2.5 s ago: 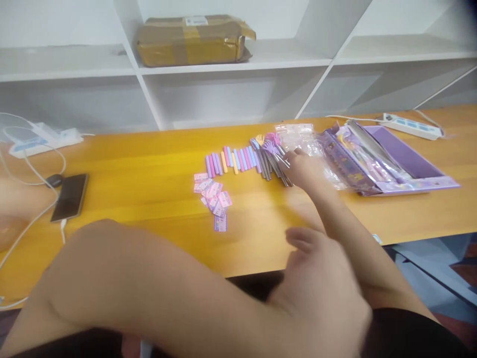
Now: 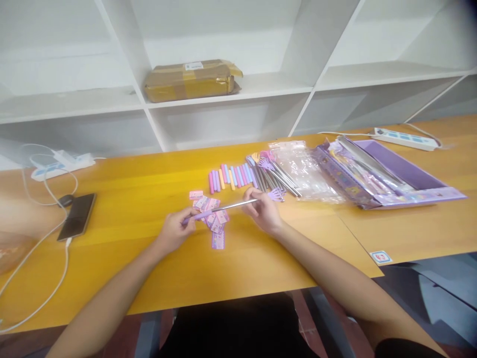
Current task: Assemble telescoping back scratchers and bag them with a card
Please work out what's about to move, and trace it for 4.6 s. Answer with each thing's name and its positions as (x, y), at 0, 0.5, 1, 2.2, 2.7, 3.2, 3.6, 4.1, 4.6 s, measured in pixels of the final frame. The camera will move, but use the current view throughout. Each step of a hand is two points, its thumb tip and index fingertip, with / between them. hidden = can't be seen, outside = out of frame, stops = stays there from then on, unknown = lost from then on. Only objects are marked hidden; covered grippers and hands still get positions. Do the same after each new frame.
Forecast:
telescoping metal back scratcher with purple claw: (240, 203) (238, 203) (239, 204) (236, 208) (235, 211) (233, 216) (231, 222) (229, 230) (229, 232)
purple handle grip: (192, 218) (193, 216) (194, 216) (192, 220) (193, 222) (193, 226) (196, 229) (200, 235) (203, 235)
left hand: (192, 221)/(198, 221) (192, 219)/(199, 218) (191, 220)/(197, 217) (190, 221)/(197, 218) (191, 223)/(196, 221) (193, 224)/(199, 224) (196, 228)/(203, 228) (201, 234)/(208, 234) (204, 233)/(210, 235)
right hand: (250, 191)/(248, 200) (249, 192)/(246, 200) (247, 194)/(245, 202) (244, 198)/(243, 206) (242, 200)/(244, 210) (237, 205)/(239, 213) (233, 212)/(238, 221) (229, 220)/(232, 229) (225, 224)/(229, 232)

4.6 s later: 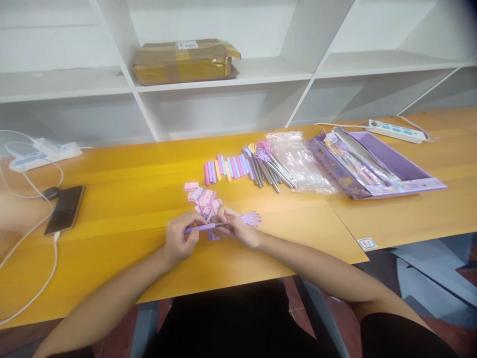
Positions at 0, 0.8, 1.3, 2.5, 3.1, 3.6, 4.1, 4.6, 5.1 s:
telescoping metal back scratcher with purple claw: (225, 224) (221, 202) (212, 207) (185, 153) (201, 164) (201, 161) (200, 149) (200, 142) (208, 143)
purple handle grip: (199, 228) (196, 209) (187, 210) (107, 152) (123, 167) (118, 163) (92, 146) (71, 139) (87, 146)
left hand: (200, 226)/(206, 228) (189, 213)/(195, 212) (188, 212)/(188, 214) (156, 155)/(167, 162) (172, 171)/(177, 178) (169, 169)/(173, 176) (143, 154)/(151, 160) (126, 146)/(134, 150) (143, 147)/(155, 156)
right hand: (221, 216)/(226, 224) (234, 198)/(233, 196) (225, 199)/(231, 208) (203, 162)/(200, 155) (223, 152)/(236, 172) (233, 147)/(239, 167) (253, 136)/(253, 154) (268, 128)/(265, 146) (267, 129)/(265, 147)

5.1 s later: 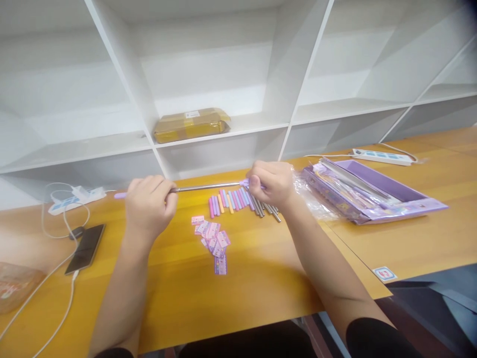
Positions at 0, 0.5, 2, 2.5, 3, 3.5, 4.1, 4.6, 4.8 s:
telescoping metal back scratcher with purple claw: (210, 186) (209, 181) (209, 172) (211, 171) (214, 167) (215, 163) (227, 167) (221, 170) (218, 169)
purple handle grip: (130, 194) (137, 187) (122, 181) (92, 187) (109, 181) (105, 182) (118, 184) (102, 187) (101, 187)
left hand: (164, 191)/(172, 197) (166, 187)/(173, 192) (147, 179)/(151, 184) (123, 184)/(124, 187) (127, 183)/(120, 187) (125, 183)/(119, 187) (135, 185)/(129, 188) (120, 188)/(114, 190) (119, 189)/(112, 190)
right hand: (252, 174)/(254, 186) (244, 172)/(246, 181) (268, 157)/(263, 167) (314, 146)/(295, 159) (313, 142)/(301, 160) (307, 138)/(303, 155) (322, 145)/(326, 158) (319, 147)/(317, 162) (317, 145)/(317, 160)

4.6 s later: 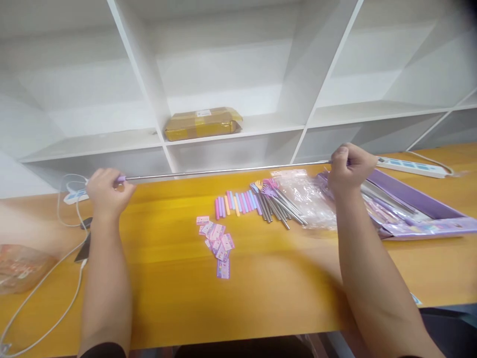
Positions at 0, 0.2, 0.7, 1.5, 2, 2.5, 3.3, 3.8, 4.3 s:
telescoping metal back scratcher with purple claw: (230, 170) (227, 169) (225, 169) (237, 168) (239, 169) (238, 172) (228, 184) (230, 185) (228, 200)
purple handle grip: (111, 180) (110, 180) (111, 178) (129, 178) (136, 180) (159, 182) (168, 188) (166, 190) (190, 198)
left hand: (128, 183)/(123, 184) (127, 183)/(121, 184) (126, 180)/(121, 183) (143, 177)/(147, 178) (150, 178)/(155, 176) (171, 182)/(176, 179) (190, 187)/(199, 185) (194, 189)/(200, 187) (208, 199)/(217, 197)
right hand: (338, 151)/(334, 167) (337, 149)/(334, 166) (329, 150)/(331, 165) (341, 150)/(345, 164) (336, 150)/(340, 164) (305, 153)/(315, 167) (261, 172)/(268, 187) (265, 171)/(272, 187) (242, 188)/(249, 201)

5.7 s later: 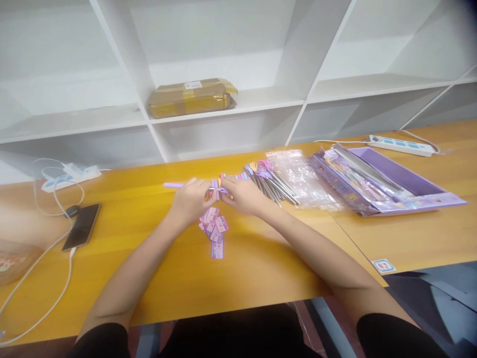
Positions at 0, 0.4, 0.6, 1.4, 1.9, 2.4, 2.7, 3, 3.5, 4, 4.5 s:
telescoping metal back scratcher with purple claw: (215, 189) (214, 185) (214, 186) (213, 189) (206, 176) (207, 170) (207, 169) (201, 161) (196, 158) (202, 154) (203, 143)
purple handle grip: (176, 186) (173, 183) (174, 183) (175, 182) (156, 174) (147, 169) (145, 166) (106, 158) (80, 160) (70, 165) (77, 157)
left hand: (212, 190)/(207, 198) (206, 188)/(205, 195) (207, 189)/(205, 196) (202, 190)/(204, 195) (182, 178)/(181, 184) (173, 173)/(174, 179) (172, 171)/(174, 176) (142, 163)/(146, 166) (122, 164)/(120, 167) (107, 167)/(103, 168) (96, 156)/(88, 158)
right hand: (222, 193)/(223, 193) (223, 189)/(224, 189) (219, 192)/(224, 189) (215, 192)/(221, 190) (226, 180)/(232, 179) (234, 174)/(239, 173) (235, 175)/(241, 173) (249, 166)/(252, 165) (263, 159)/(263, 158) (289, 148)/(289, 145) (311, 132)/(302, 134)

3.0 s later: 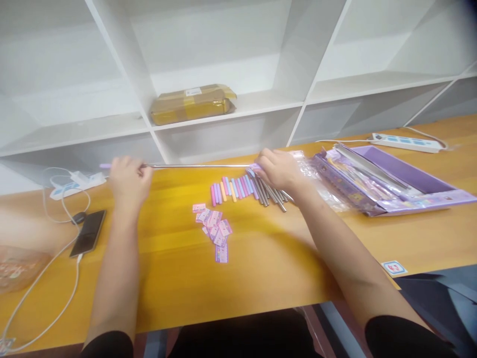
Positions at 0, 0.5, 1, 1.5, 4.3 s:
telescoping metal back scratcher with purple claw: (203, 166) (198, 163) (204, 159) (204, 148) (225, 150)
purple handle grip: (113, 166) (88, 169) (79, 174) (85, 166) (110, 169)
left hand: (146, 169)/(150, 172) (127, 171)/(126, 174) (113, 175)/(109, 175) (103, 165)/(95, 167) (89, 166)/(100, 170)
right hand: (250, 169)/(254, 168) (264, 162)/(265, 160) (290, 150)/(291, 147) (311, 134)/(303, 136) (332, 127)/(317, 134)

